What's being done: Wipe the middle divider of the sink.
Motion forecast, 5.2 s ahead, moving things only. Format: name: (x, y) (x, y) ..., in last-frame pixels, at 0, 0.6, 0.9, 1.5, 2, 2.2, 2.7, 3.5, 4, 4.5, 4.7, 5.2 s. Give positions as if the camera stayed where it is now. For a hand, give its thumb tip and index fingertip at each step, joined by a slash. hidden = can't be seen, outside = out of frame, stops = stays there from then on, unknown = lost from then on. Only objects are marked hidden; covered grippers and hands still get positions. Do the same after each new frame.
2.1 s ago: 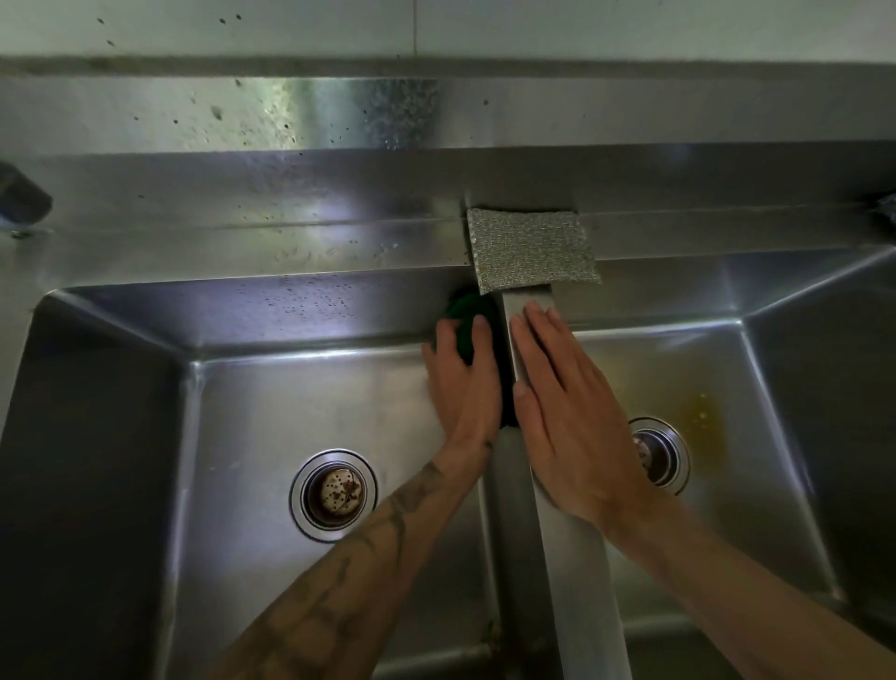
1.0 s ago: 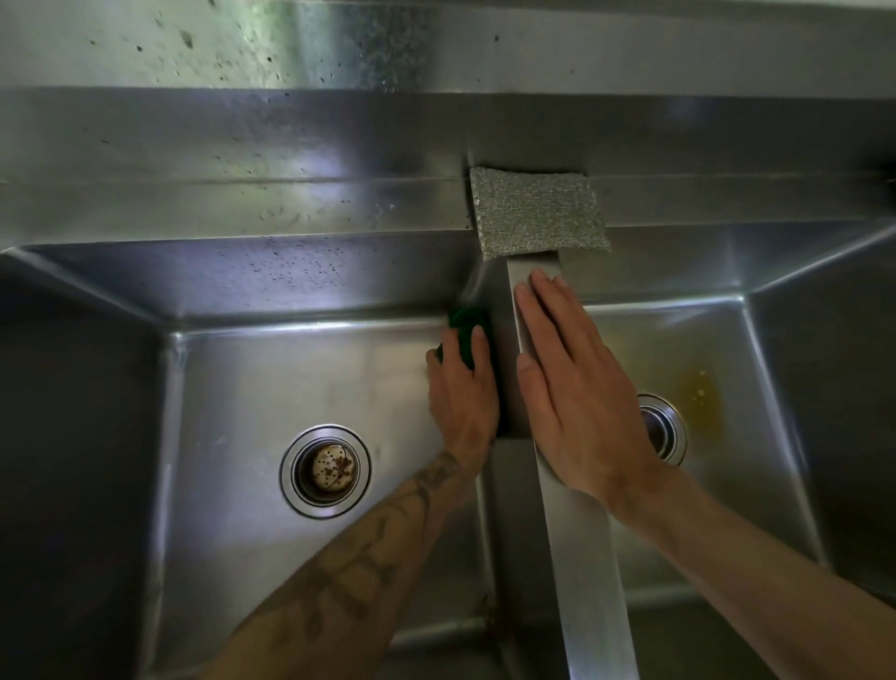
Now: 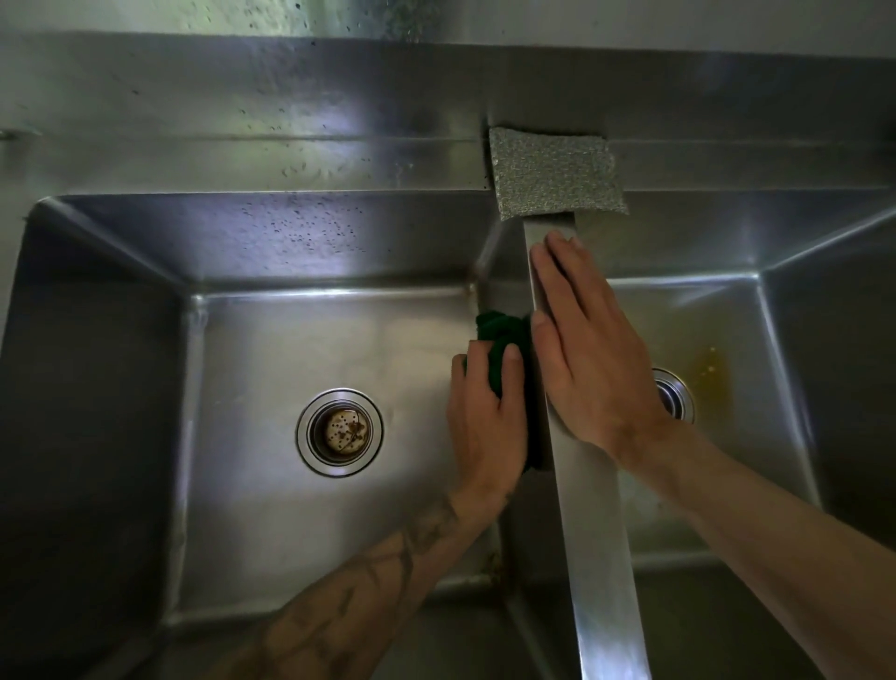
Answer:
dark green cloth: (507, 362) (507, 378) (518, 412) (513, 412) (504, 441) (523, 462) (520, 486) (514, 526) (521, 546) (535, 573) (528, 553) (534, 547)
left hand: (506, 350)/(511, 355) (510, 375)/(505, 370) (515, 401)/(518, 399) (511, 400)/(512, 397) (508, 419)/(502, 412) (527, 442)/(523, 440) (519, 457)/(521, 448) (516, 503)/(515, 488) (530, 532)/(523, 528) (526, 510)/(529, 525) (517, 496)/(516, 513) (516, 488)/(526, 503)
right hand: (547, 308)/(549, 246) (547, 305)/(551, 243) (548, 313)/(550, 251) (545, 308)/(550, 246) (548, 321)/(554, 264) (559, 369)/(569, 307) (566, 378)/(575, 316) stops

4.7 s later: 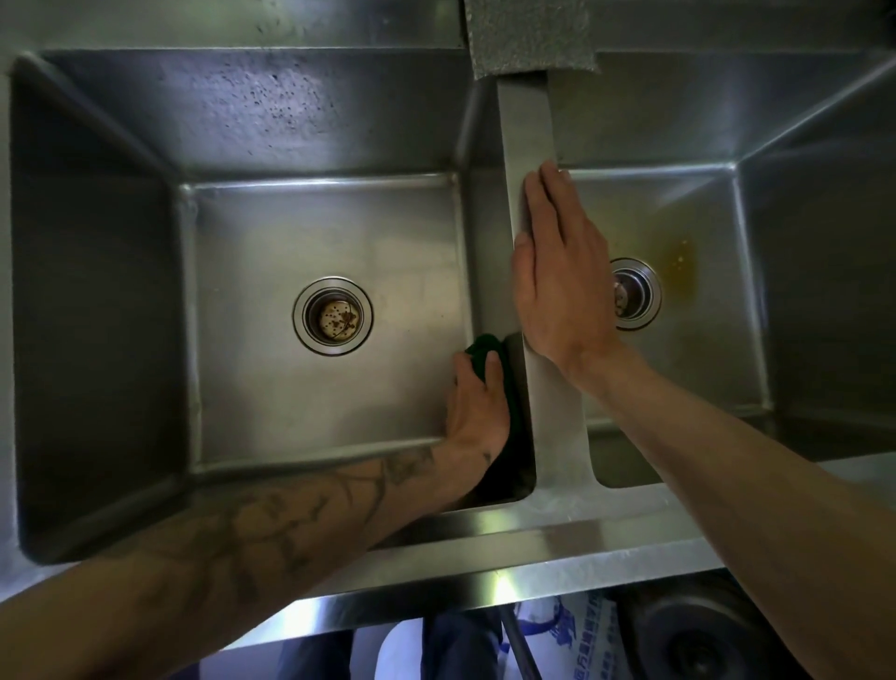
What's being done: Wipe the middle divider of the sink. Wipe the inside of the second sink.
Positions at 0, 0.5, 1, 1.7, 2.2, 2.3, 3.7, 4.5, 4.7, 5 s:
dark green cloth: (500, 398) (504, 389) (492, 346) (460, 383) (495, 422) (501, 432) (669, 183) (596, 221) (558, 220) (629, 215)
left hand: (491, 350)/(491, 369) (489, 341)/(498, 356) (485, 314)/(485, 329) (462, 380)/(455, 365) (505, 386)/(504, 405) (512, 384)/(514, 402) (653, 139)/(613, 126) (576, 169)/(549, 114) (569, 171)/(538, 114) (576, 168)/(539, 110)
right hand: (528, 231)/(545, 175) (531, 230)/(543, 175) (533, 232)/(545, 175) (531, 232)/(546, 174) (530, 233)/(543, 178) (529, 233)/(541, 180) (718, 189)/(699, 153) (584, 224)/(592, 198) (538, 226)/(544, 195) (623, 219)/(631, 194)

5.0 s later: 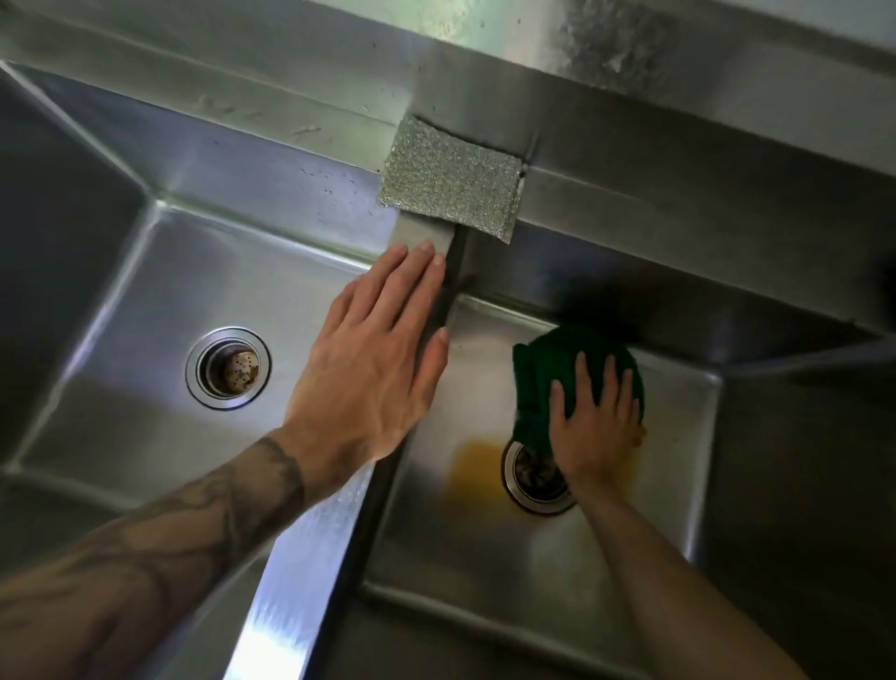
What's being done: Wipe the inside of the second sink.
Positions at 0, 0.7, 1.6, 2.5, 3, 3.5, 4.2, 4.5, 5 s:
dark green cloth: (574, 384) (485, 375) (451, 432) (474, 416) (453, 469) (463, 524) (454, 552) (421, 548) (443, 553)
left hand: (441, 328)/(430, 256) (441, 326)/(428, 253) (441, 327)/(430, 253) (441, 328)/(427, 252) (402, 449)/(389, 368) (389, 476)/(373, 394) (402, 480)/(372, 392) stops
right hand: (562, 386)/(588, 363) (464, 379)/(479, 344) (429, 440)/(439, 398) (447, 436)/(458, 389) (443, 497)/(440, 447) (458, 557)/(447, 506) (455, 591)/(431, 548) (405, 585)/(384, 540) (437, 583)/(420, 537)

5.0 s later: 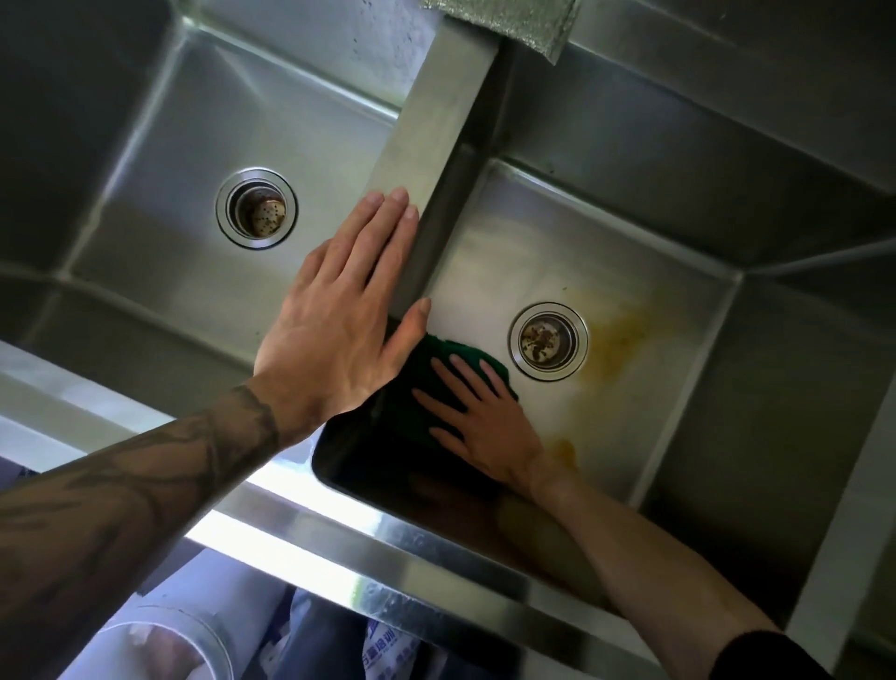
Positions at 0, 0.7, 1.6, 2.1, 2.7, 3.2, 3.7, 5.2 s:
dark green cloth: (445, 400) (529, 431) (593, 430) (615, 408) (625, 380) (632, 366) (654, 327) (612, 427)
left hand: (422, 293)/(398, 205) (430, 305)/(430, 227) (428, 302)/(428, 233) stops
right hand: (437, 422)/(425, 384) (519, 460)/(507, 417) (576, 445)/(588, 405) (594, 416)/(619, 384) (605, 384)/(638, 361) (617, 369)/(647, 346) (638, 324)/(673, 305) (595, 434)/(611, 398)

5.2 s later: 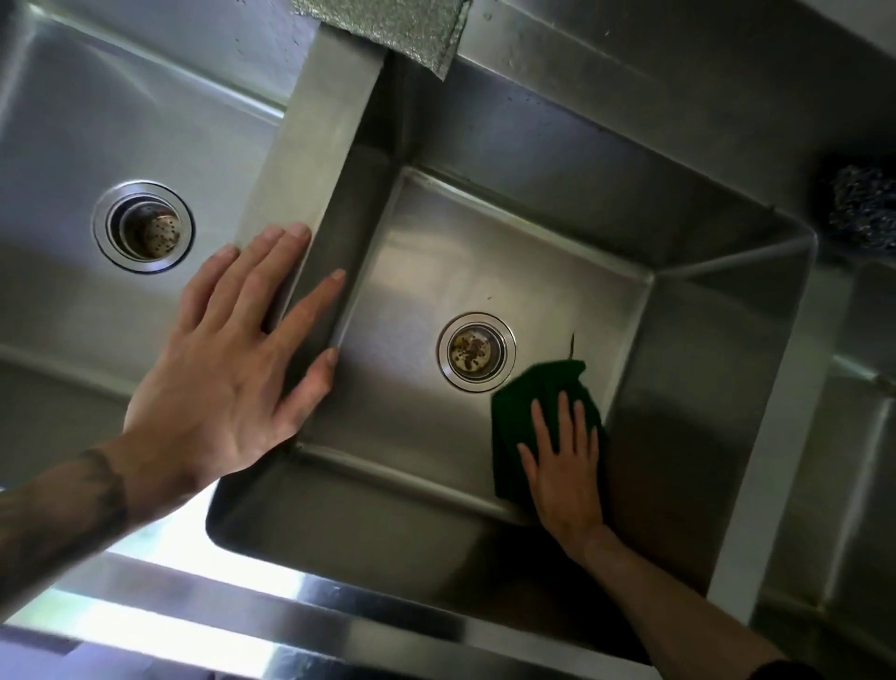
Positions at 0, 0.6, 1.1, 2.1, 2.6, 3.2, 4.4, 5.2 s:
dark green cloth: (543, 432) (490, 458) (384, 362) (383, 194) (381, 193) (377, 188) (382, 171) (357, 239)
left hand: (323, 337)/(319, 263) (323, 338)/(319, 264) (324, 337)/(322, 259) (313, 273)/(311, 198) (313, 273)/(311, 197) (312, 277)/(309, 197) (310, 279)/(309, 195) (289, 255)/(309, 194)
right hand: (527, 440)/(541, 402) (497, 496)/(475, 456) (386, 372)/(380, 335) (396, 146)/(405, 146) (397, 160)/(401, 158) (380, 170)/(378, 161) (378, 146)/(395, 129) (351, 242)/(358, 219)

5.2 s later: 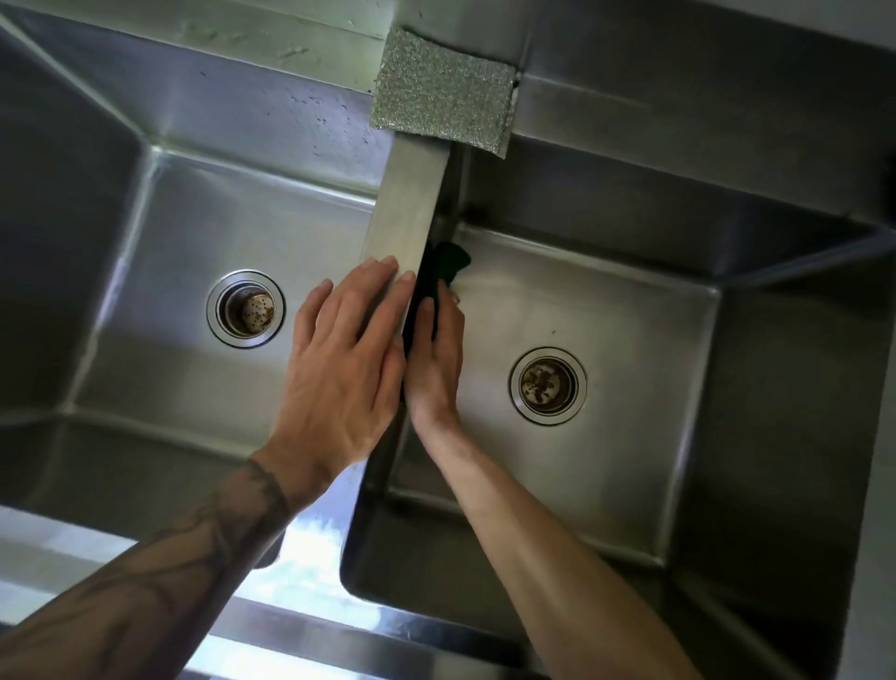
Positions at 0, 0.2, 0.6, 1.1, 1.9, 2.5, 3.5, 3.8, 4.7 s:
dark green cloth: (433, 300) (423, 325) (414, 364) (409, 386) (396, 502) (399, 514) (465, 544) (490, 548) (540, 551)
left hand: (390, 329)/(400, 274) (393, 329)/(398, 275) (393, 337)/(398, 275) (390, 331)/(397, 276) (390, 338)/(394, 280) (365, 554)/(322, 490) (366, 549)/(315, 489) (480, 578)/(414, 521) (471, 587)/(420, 536)
right hand: (429, 304)/(431, 281) (413, 341)/(420, 311) (404, 369)/(410, 335) (405, 394)/(412, 361) (390, 493)/(389, 467) (401, 521)/(395, 502) (471, 554)/(455, 534) (490, 555)/(470, 544) (545, 563)/(530, 538)

